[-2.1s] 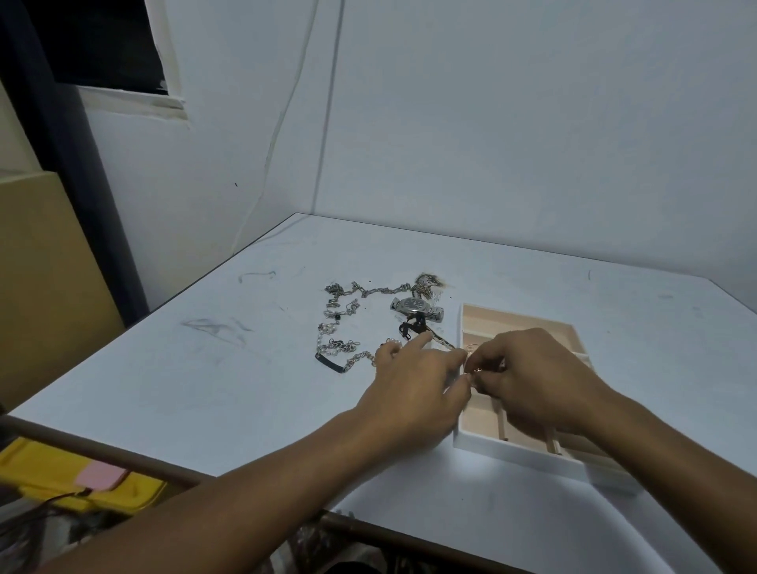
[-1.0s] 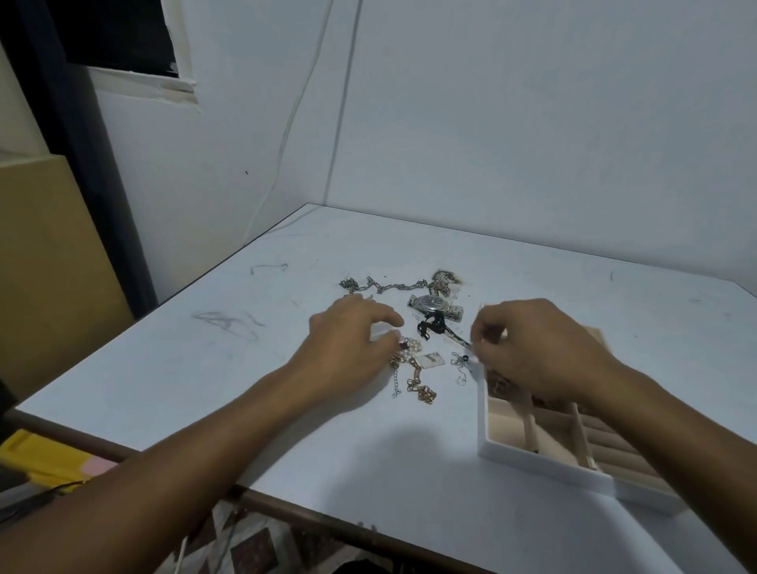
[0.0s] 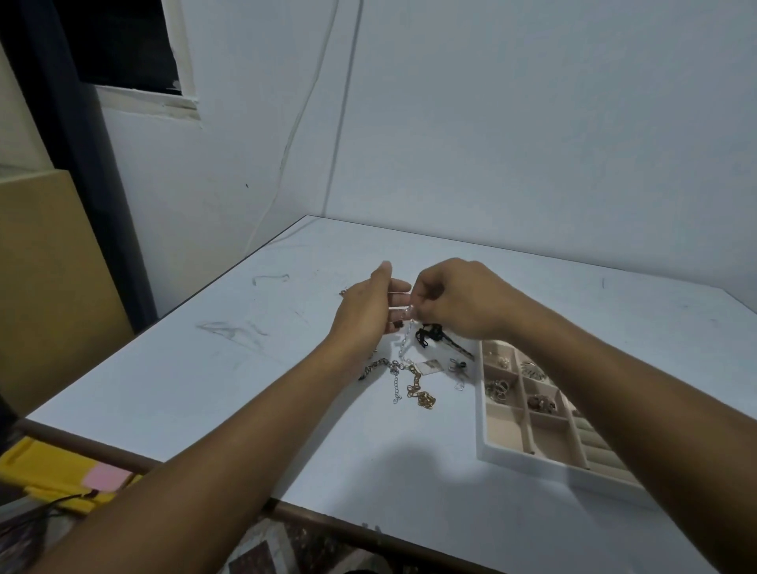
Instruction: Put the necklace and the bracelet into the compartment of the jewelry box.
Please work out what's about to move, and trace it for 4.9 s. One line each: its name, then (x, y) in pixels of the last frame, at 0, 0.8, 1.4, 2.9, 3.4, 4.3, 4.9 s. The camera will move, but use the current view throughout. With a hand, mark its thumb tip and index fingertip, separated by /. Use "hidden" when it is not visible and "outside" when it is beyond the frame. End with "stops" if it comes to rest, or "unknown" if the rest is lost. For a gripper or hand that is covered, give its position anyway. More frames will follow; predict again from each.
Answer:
pearl bracelet with black charm: (405, 325) (437, 290) (529, 299) (541, 445) stops
gold chain bracelet: (420, 392) (420, 392) (420, 392) (420, 392) (420, 388) (419, 382) (481, 322)
left hand: (384, 264)/(412, 290) (454, 312)/(464, 303) (542, 329)/(558, 319) (580, 417)/(596, 391) (489, 352)/(490, 355) (414, 309)/(423, 330) (460, 275)/(500, 313)
right hand: (414, 307)/(414, 313) (450, 270)/(443, 274) (535, 273)/(531, 279) (576, 362)/(585, 372) (528, 388)/(529, 388) (435, 383)/(440, 390) (486, 283)/(489, 287)

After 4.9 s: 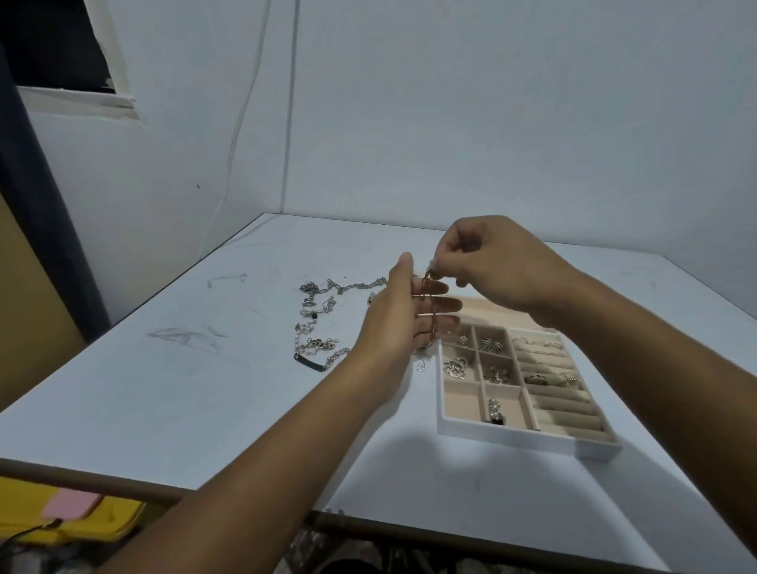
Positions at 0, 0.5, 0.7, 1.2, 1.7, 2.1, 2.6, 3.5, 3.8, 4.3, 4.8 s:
gold chain bracelet: (431, 302) (476, 315) (473, 344) (462, 390) (456, 410) stops
silver chain bracelet with black plate: (311, 362) (311, 362) (311, 362) (311, 362) (311, 362) (311, 362) (311, 362) (318, 331) (329, 360) (321, 349) (347, 306)
left hand: (408, 258)/(449, 291) (493, 330)/(501, 317) (499, 340)/(506, 328) (487, 372)/(510, 353) (469, 361)/(472, 336) (404, 326)/(410, 316) (332, 310)/(335, 306) (298, 296)/(308, 292) (301, 279)/(315, 283) (308, 305)/(317, 297) (324, 312)/(332, 295)
right hand: (433, 263)/(435, 267) (479, 285)/(485, 289) (482, 296)/(487, 302) (476, 328)/(483, 330) (492, 336)/(492, 341) (442, 352)/(438, 345) (346, 365)/(339, 335) (330, 332)/(338, 331) (342, 313)/(336, 320) (341, 361)/(346, 359) (358, 301)/(363, 305)

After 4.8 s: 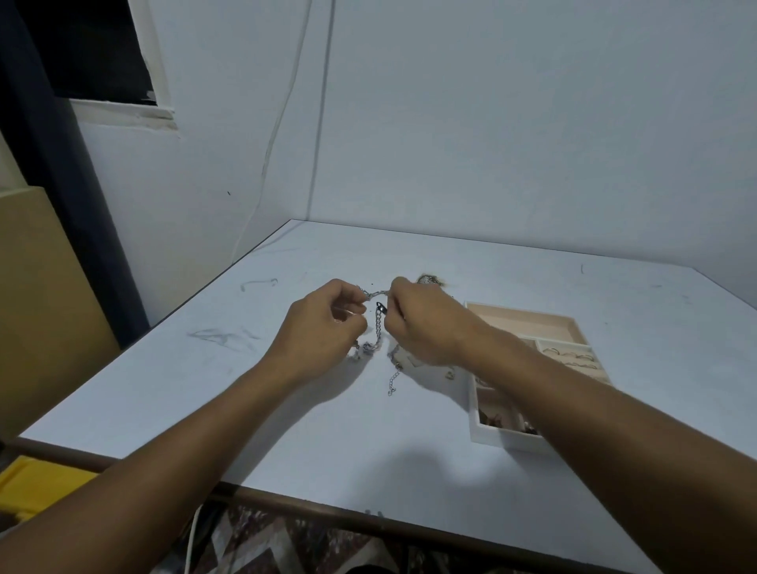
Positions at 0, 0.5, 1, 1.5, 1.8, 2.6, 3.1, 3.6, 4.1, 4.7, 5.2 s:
silver chain bracelet with black plate: (381, 312) (401, 272) (455, 269) (508, 292) (508, 313) (484, 397) (495, 413) stops
beaded silver bracelet with dark charm: (362, 349) (362, 349) (362, 349) (362, 349) (362, 349) (362, 349) (362, 349) (362, 349) (362, 349) (327, 329) (339, 324)
left hand: (358, 317)/(366, 302) (405, 291)/(407, 261) (481, 290)/(488, 274) (541, 321)/(546, 301) (544, 349)/(546, 326) (528, 375)/(539, 361) (524, 376)/(530, 361) (458, 357)/(467, 349) (333, 329)/(349, 317) (307, 321)/(317, 315) (310, 302)/(323, 296)
right hand: (391, 307)/(396, 311) (423, 268)/(411, 271) (469, 248)/(454, 245) (519, 261)/(512, 257) (518, 283)/(513, 280) (511, 327)/(500, 319) (521, 317)/(506, 312) (487, 357)/(474, 344) (367, 351)/(368, 329) (339, 329)/(342, 326) (339, 286)/(349, 299)

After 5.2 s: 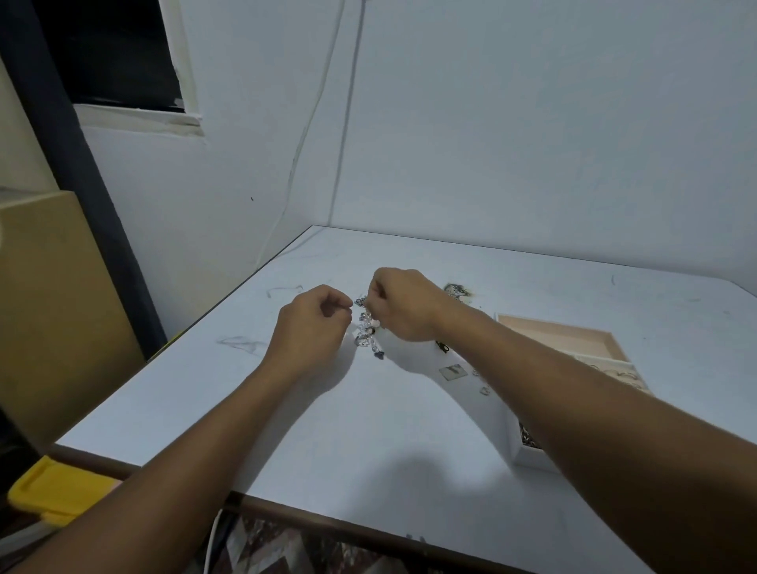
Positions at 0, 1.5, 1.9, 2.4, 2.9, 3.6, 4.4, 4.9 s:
beaded silver bracelet with dark charm: (370, 335) (503, 314) (568, 343) (584, 394) (578, 446) stops
small silver heart-shaped jewelry piece: hidden (368, 341) (368, 341) (368, 341) (368, 341) (368, 341) (365, 343) (440, 346)
left hand: (340, 311)/(354, 305) (523, 338)/(532, 324) (597, 380)/(603, 361) (630, 405)/(633, 387) (626, 411)/(632, 391) (400, 382)/(420, 374) (392, 405)/(399, 386) (475, 406)/(472, 390)
right hand: (370, 296)/(379, 309) (502, 281)/(502, 281) (568, 312)/(572, 312) (598, 354)/(602, 349) (607, 357)/(611, 352) (443, 353)/(433, 333) (366, 349)/(375, 348) (431, 327)/(444, 332)

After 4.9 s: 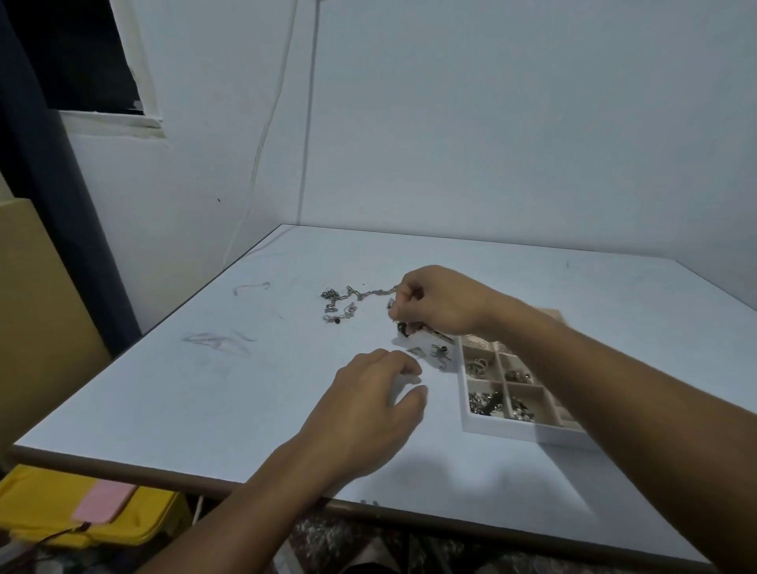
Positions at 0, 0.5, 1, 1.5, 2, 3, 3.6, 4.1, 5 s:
small silver heart-shaped jewelry piece: (396, 329) (502, 344) (505, 352) (475, 369) hidden hidden hidden hidden hidden
thin bracelet with heart pendant and dark bead: (440, 353) (440, 353) (440, 353) (440, 353) (440, 353) (449, 339) (466, 304) (490, 319) (548, 349)
left hand: (425, 380)/(425, 367) (476, 373)/(471, 345) (473, 373)/(472, 373) (474, 375)/(468, 380) (452, 353)/(450, 342) (424, 310)/(425, 310) (453, 288)/(465, 296) (491, 320)/(500, 307) (552, 362)/(554, 350)
right hand: (387, 311)/(400, 316) (507, 334)/(504, 332) (512, 345)/(505, 346) (488, 361)/(472, 365) (488, 351)/(472, 359) (450, 315)/(448, 327) (463, 291)/(466, 296) (482, 286)/(484, 292) (543, 320)/(547, 326)

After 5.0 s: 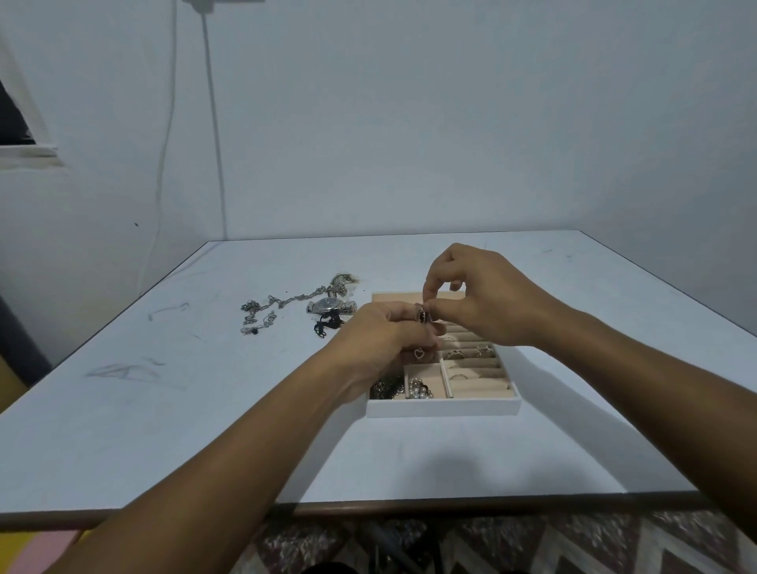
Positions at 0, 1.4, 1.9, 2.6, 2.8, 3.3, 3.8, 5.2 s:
thin bracelet with heart pendant and dark bead: (421, 329) hidden hidden hidden hidden hidden hidden (423, 391)
thin silver bracelet with black bead: (252, 329) (252, 329) (252, 329) (245, 324) (243, 319) (241, 307) (254, 311) (370, 307)
left hand: (437, 340)/(442, 329) (306, 345)/(321, 333) (227, 358)/(243, 346) (218, 327)/(232, 315) (219, 290)/(231, 292) (215, 284)/(245, 291) (258, 314)/(276, 297) (381, 332)/(389, 318)
right hand: (425, 302)/(426, 308) (360, 338)/(354, 316) (283, 324)/(273, 316) (259, 318)/(260, 326) (253, 310)/(255, 313) (238, 290)/(247, 296) (246, 284)/(252, 291) (353, 289)/(364, 293)

